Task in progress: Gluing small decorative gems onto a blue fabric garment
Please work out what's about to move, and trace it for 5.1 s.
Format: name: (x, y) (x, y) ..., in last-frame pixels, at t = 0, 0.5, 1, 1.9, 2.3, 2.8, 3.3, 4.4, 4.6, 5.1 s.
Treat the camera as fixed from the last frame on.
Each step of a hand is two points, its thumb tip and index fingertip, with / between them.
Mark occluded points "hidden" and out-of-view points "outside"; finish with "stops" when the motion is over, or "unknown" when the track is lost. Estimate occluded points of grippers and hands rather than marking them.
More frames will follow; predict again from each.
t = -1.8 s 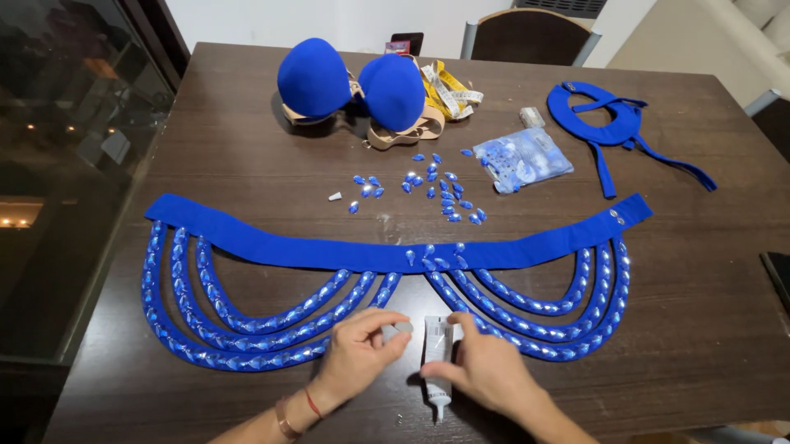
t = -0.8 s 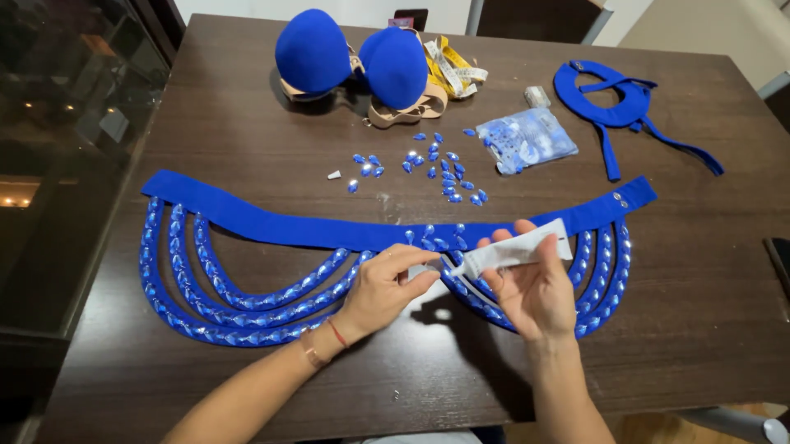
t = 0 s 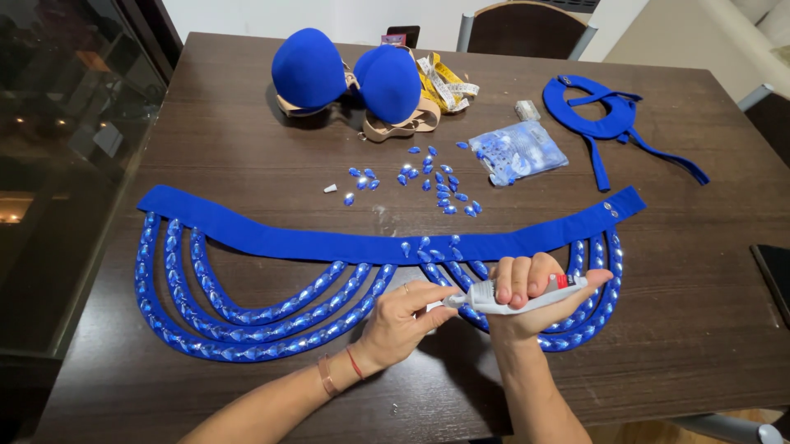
B-7000 glue tube: (518, 294) (513, 296) (519, 298) (510, 302) (435, 354) stops
blue teardrop gem: (451, 302) (449, 303) (448, 301) (436, 293) (431, 289) (448, 318) (455, 319) (436, 243) stops
left hand: (452, 312)/(455, 292) (452, 312)/(456, 293) (451, 314)/(452, 291) (439, 305)/(439, 284) (431, 298)/(437, 286) (449, 326)/(460, 323) (448, 326)/(463, 323) (411, 334)/(430, 324) (416, 340)/(433, 334) (418, 346)/(434, 350)
right hand: (607, 281)/(531, 298) (605, 282)/(527, 302) (614, 287)/(532, 303) (562, 256)/(518, 275) (432, 335)/(439, 309) (460, 329)/(450, 323) (460, 326)/(467, 329) (442, 246)/(436, 239) stops

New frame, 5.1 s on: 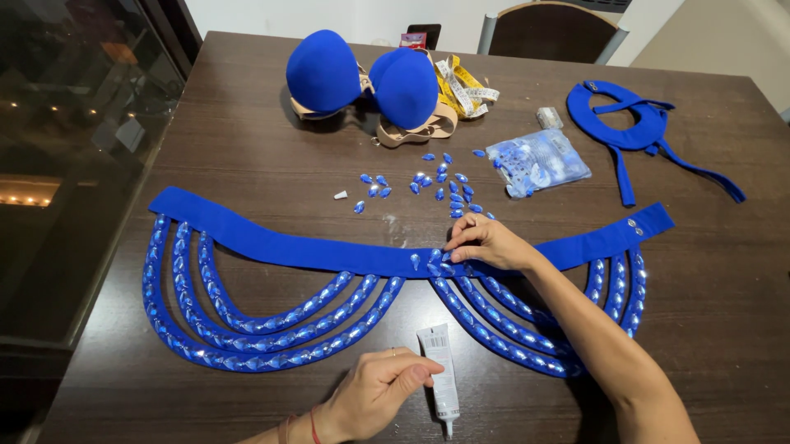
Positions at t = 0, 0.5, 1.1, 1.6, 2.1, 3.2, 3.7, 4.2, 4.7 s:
left hand: (423, 369)/(441, 372) (425, 376)/(442, 375) (428, 382)/(441, 379) (426, 382)/(440, 378) (425, 384)/(440, 380) (425, 391)/(440, 384) stops

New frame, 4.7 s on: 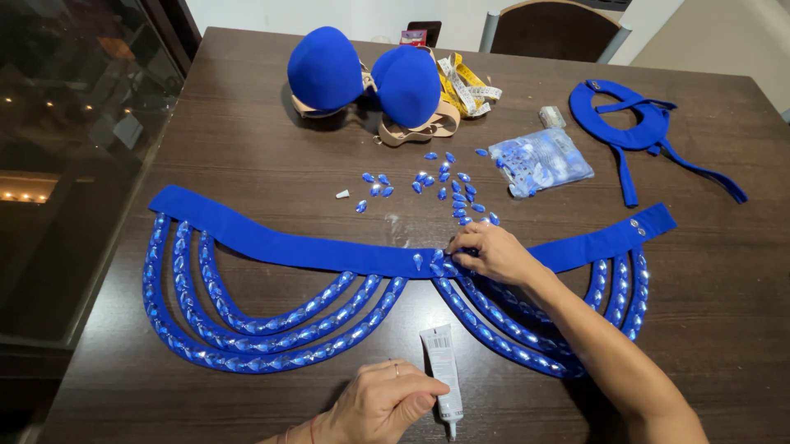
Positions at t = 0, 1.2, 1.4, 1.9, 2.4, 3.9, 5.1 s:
B-7000 glue tube: (443, 376) (443, 376) (443, 376) (443, 376) (443, 376) (442, 369) (512, 367)
blue teardrop gem: hidden hidden hidden hidden hidden (409, 343) (436, 346)
left hand: (428, 400)/(444, 390) (429, 405)/(444, 392) (430, 406)/(444, 393) (430, 409)/(445, 396) (432, 412)/(447, 398) (417, 357)/(414, 336) (438, 361)/(439, 340)
right hand: (455, 258)/(449, 252) (463, 265)/(445, 261) (463, 261)/(447, 257) (464, 259)/(439, 254) (467, 257)/(469, 250) (434, 391)/(439, 321) (480, 351)/(483, 343)

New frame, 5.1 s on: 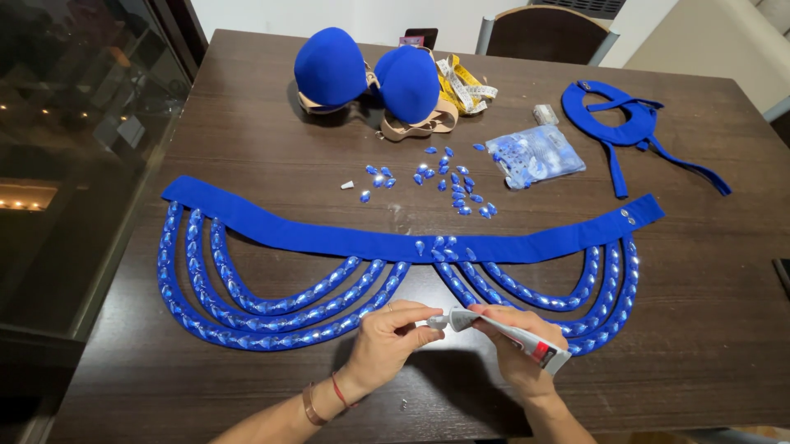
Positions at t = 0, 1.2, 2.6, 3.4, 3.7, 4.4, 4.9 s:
B-7000 glue tube: (509, 334) (506, 342) (442, 356) stops
blue teardrop gem: (437, 321) (435, 320) (439, 338) (449, 348) (449, 340) (449, 331) (552, 250)
left hand: (440, 334)/(440, 314) (440, 335)/(439, 312) (444, 349)/(447, 334) (448, 348)/(454, 341) (442, 339)/(454, 338) (442, 333)/(456, 337) (470, 248)/(470, 247)
right hand: (479, 322)/(482, 313) (480, 332)/(482, 325) (451, 340)/(438, 335) (460, 346)/(453, 352) (460, 344)/(458, 349) (463, 337)/(457, 335) (551, 257)/(567, 243)

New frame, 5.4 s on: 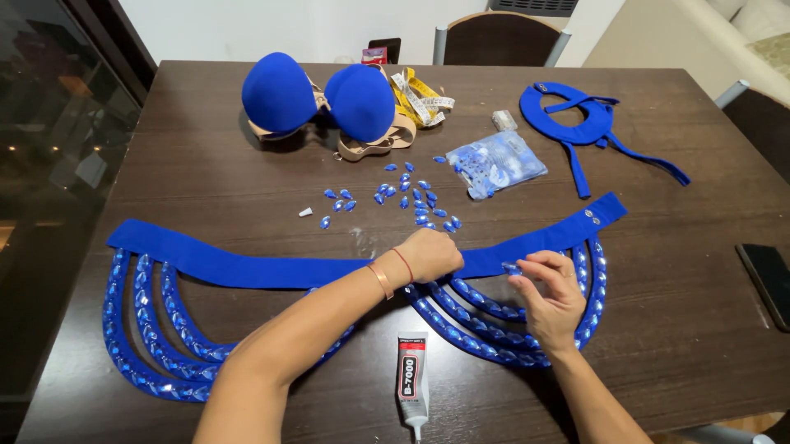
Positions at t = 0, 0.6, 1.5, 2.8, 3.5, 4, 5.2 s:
blue teardrop gem: (510, 268) (464, 268) (424, 269) stops
left hand: (443, 264)/(442, 266) (388, 247)/(389, 241) (343, 353)/(354, 350) (344, 355)/(355, 350) (345, 355)/(356, 354) (346, 356)/(357, 353) (358, 363)/(361, 351)
right hand: (509, 274)/(522, 259) (465, 277)/(473, 262) (430, 274)/(432, 265) (429, 270)/(431, 268) (431, 266)/(433, 267) (447, 267)/(436, 261) (406, 369)/(436, 324)

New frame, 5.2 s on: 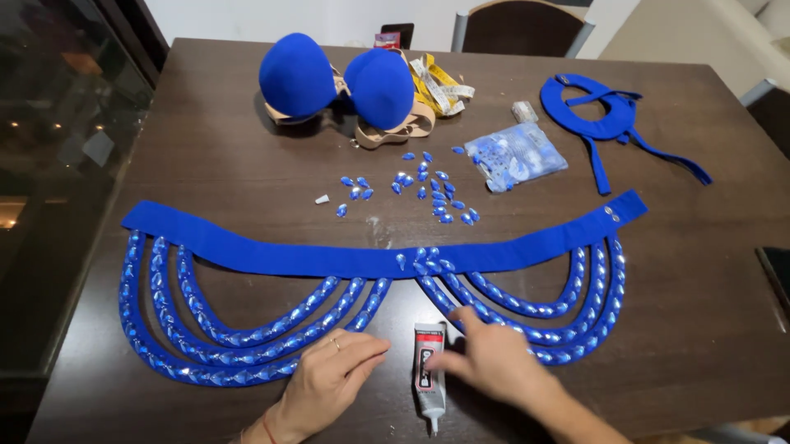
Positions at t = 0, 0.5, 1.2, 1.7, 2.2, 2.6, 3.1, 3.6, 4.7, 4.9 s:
B-7000 glue tube: (430, 371) (417, 378) (483, 355) (510, 337) (503, 362) (497, 370) (505, 373) (503, 377) (428, 369) (428, 370)
blue teardrop gem: hidden (375, 340) (384, 345) (420, 324) (431, 336) (430, 335) (431, 335) (429, 335) (404, 307) (422, 301)
left hand: (382, 358)/(386, 346) (377, 351)/(379, 331) (395, 354)/(387, 343) (421, 334)/(423, 314) (429, 346)/(426, 319) (429, 347)/(426, 317) (429, 348)/(424, 316) (429, 349)/(424, 316) (407, 319)/(398, 302) (421, 311)/(426, 293)
right hand: (425, 364)/(454, 319) (401, 391)/(414, 311) (499, 332)/(464, 332) (503, 327)/(496, 307) (497, 344)/(487, 328) (492, 347)/(478, 335) (500, 348)/(484, 335) (500, 355)/(482, 342) (418, 373)/(437, 314) (439, 348)/(452, 301)

